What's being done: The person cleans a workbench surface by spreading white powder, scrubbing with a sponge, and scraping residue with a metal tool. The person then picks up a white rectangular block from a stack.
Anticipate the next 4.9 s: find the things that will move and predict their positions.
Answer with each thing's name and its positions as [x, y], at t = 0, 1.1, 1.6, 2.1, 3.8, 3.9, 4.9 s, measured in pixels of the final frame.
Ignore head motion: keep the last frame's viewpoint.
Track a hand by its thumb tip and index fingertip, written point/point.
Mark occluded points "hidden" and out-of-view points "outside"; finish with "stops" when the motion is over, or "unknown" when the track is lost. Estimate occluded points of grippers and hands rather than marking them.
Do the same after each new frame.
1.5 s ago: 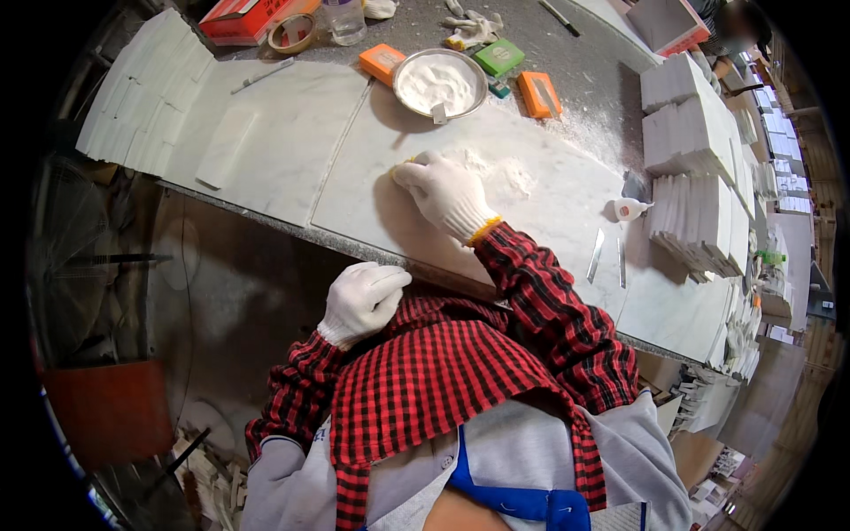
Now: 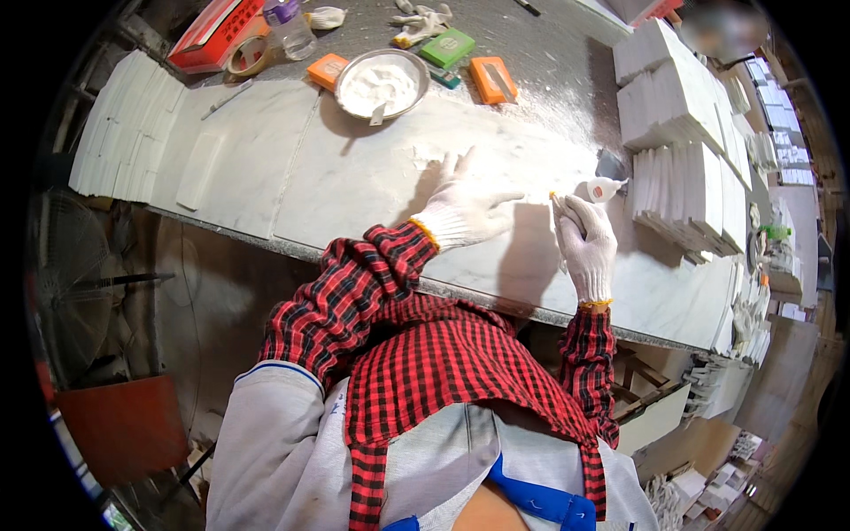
folded white glove with yellow cuff: [555, 203] [562, 217] [569, 229] [569, 237] [370, 214] [333, 209] [370, 141]
left hand: [502, 223]/[511, 190] [489, 223]/[490, 213] [494, 227]/[499, 209] [511, 255]/[524, 233] [303, 194]/[301, 177] [300, 193]/[299, 172] [306, 199]/[308, 179]
right hand: [567, 220]/[570, 201] [572, 236]/[575, 214] [578, 248]/[582, 227] [580, 253]/[585, 234] [387, 239]/[371, 226] [344, 240]/[333, 230] [381, 159]/[373, 147]

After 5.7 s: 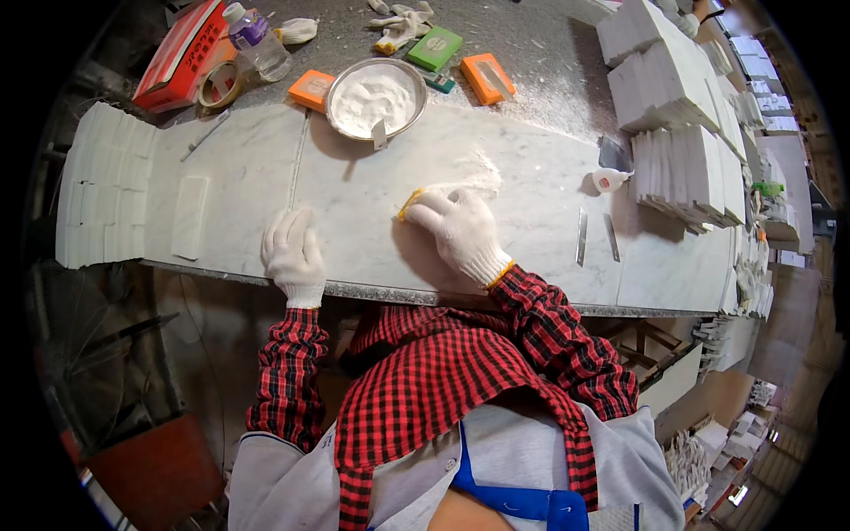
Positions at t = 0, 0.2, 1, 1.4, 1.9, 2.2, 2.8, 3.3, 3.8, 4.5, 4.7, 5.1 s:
folded white glove with yellow cuff: [413, 203] [430, 186] [438, 205] [458, 178] [471, 181] [542, 187] [530, 150] [502, 145] [526, 132] [513, 155] [561, 191] [543, 232]
metal bowl of white powder: [376, 100] [376, 100] [376, 100] [376, 100] [376, 100] [376, 100] [421, 96] [438, 102] stops
left hand: [308, 231]/[307, 215] [307, 230]/[306, 213] [306, 228]/[304, 214] [305, 228]/[303, 213] [311, 210]/[304, 192] [348, 130]/[339, 119] [412, 127]/[409, 122] [432, 135]/[415, 129] [401, 182]/[379, 173] [419, 196]/[400, 173] [419, 200]/[401, 176] [491, 242]/[490, 214]
right hand: [427, 225]/[415, 213] [438, 195]/[441, 188] [455, 223]/[444, 212] [477, 199]/[460, 192] [489, 198]/[474, 190] [552, 201]/[551, 188] [542, 155]/[539, 143] [511, 150]/[506, 137] [537, 146]/[530, 132] [518, 152]/[528, 141] [563, 186]/[571, 172] [550, 239]/[560, 222]

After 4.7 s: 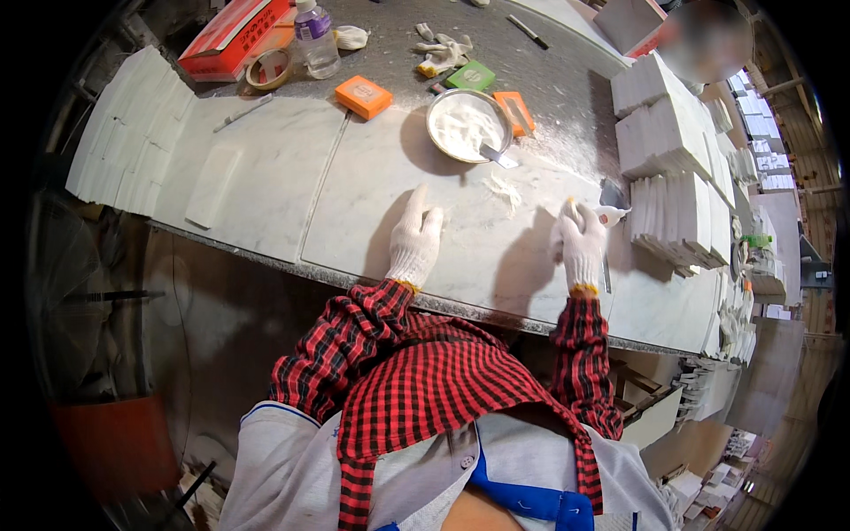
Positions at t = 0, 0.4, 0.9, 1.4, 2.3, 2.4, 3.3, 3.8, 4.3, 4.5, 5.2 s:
folded white glove with yellow cuff: [562, 223] [542, 258] [531, 264] [558, 216] [572, 152] stops
flat metal scraper blade: [581, 258] [581, 258] [581, 258] [581, 258] [577, 271] [573, 279] [563, 297] [564, 296] [578, 285] [554, 222] [536, 198]
left hand: [435, 213]/[420, 190] [498, 258]/[498, 233] [514, 300]/[524, 240] [562, 221]/[552, 203] [450, 254]/[453, 240] [436, 249]/[440, 235] [470, 265]/[477, 253] [474, 269]/[481, 258] [445, 230]/[448, 218] stops
right hand: [565, 217]/[572, 207] [549, 264]/[559, 251] [537, 271]/[543, 250] [594, 293]/[594, 281] [553, 324]/[569, 294] [552, 329]/[569, 299] [550, 335]/[559, 314] [561, 325]/[567, 307] [583, 295]/[580, 286] [563, 238]/[562, 228] [549, 211]/[546, 201]

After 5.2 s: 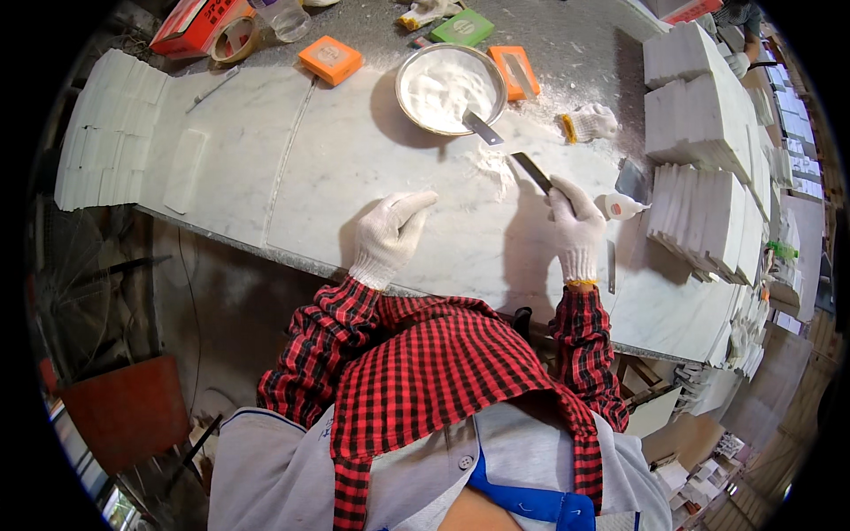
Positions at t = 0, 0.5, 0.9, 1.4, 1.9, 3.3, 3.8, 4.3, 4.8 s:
flat metal scraper blade: [537, 177] [523, 178] [506, 168] [521, 174] [543, 189] [539, 182] [547, 197] [554, 176] [564, 174]
right hand: [552, 193]/[550, 179] [538, 195]/[540, 184] [525, 185]/[526, 173] [539, 196]/[541, 184] [553, 209]/[554, 199] [556, 201]/[557, 193] [561, 208]/[558, 202] [575, 186]/[566, 185] [589, 179]/[578, 180]

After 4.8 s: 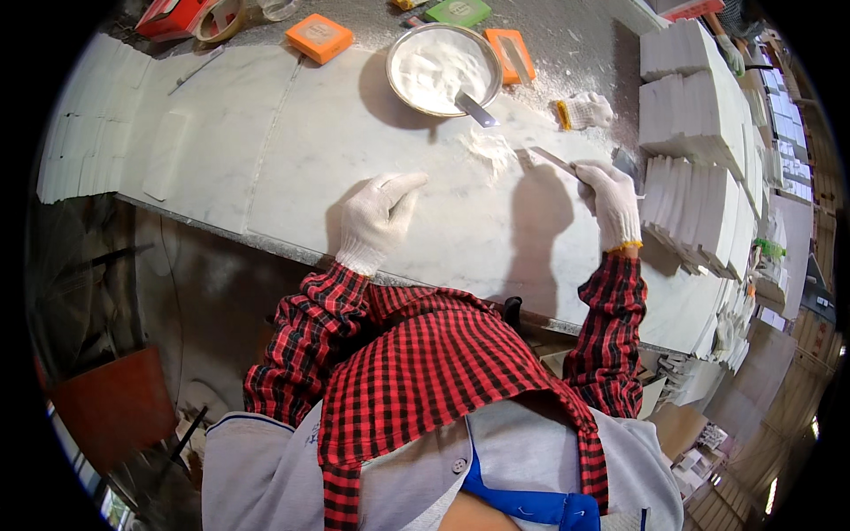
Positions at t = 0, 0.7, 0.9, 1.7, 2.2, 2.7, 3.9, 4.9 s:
flat metal scraper blade: [556, 162] [560, 202] [550, 170] [539, 178] [566, 231] [575, 233] [584, 324] [556, 238]
left hand: [409, 193]/[420, 180] [411, 192]/[419, 180] [414, 191]/[421, 180] [414, 189]/[422, 178] [417, 192]/[422, 180] [433, 212]/[444, 197] [561, 291]/[569, 275] [441, 273]/[454, 258]
right hand: [583, 168]/[571, 168] [582, 202]/[570, 202] [577, 183]/[566, 183] [569, 191]/[558, 192] [590, 230]/[579, 229] [592, 248]/[583, 244] [588, 345]/[586, 334] [552, 252]/[560, 234]

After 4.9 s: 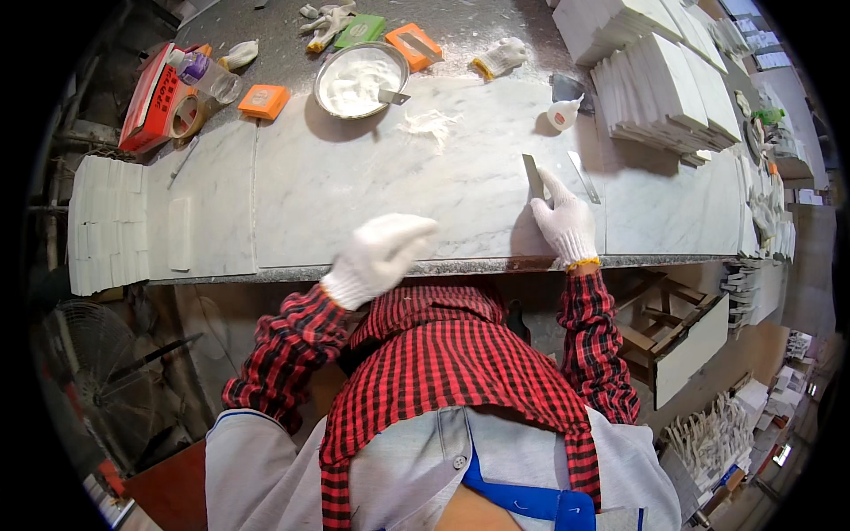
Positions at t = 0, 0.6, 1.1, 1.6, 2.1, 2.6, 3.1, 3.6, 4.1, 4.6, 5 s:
flat metal scraper blade: [535, 181] [545, 165] [538, 170] [535, 177] [503, 181] [482, 219] [495, 195] [489, 195] [497, 177] [463, 213] [442, 236]
left hand: [421, 243]/[430, 227] [330, 213]/[329, 198] [336, 215]/[335, 201] stops
right hand: [536, 194]/[539, 177] [550, 178]/[558, 172] [534, 186]/[540, 161] [532, 202]/[530, 175] [509, 205]/[501, 175] [494, 225]/[486, 195] [498, 217]/[494, 191] [502, 210]/[494, 183] [501, 200]/[494, 172] [478, 228]/[463, 201] [466, 237]/[444, 209]

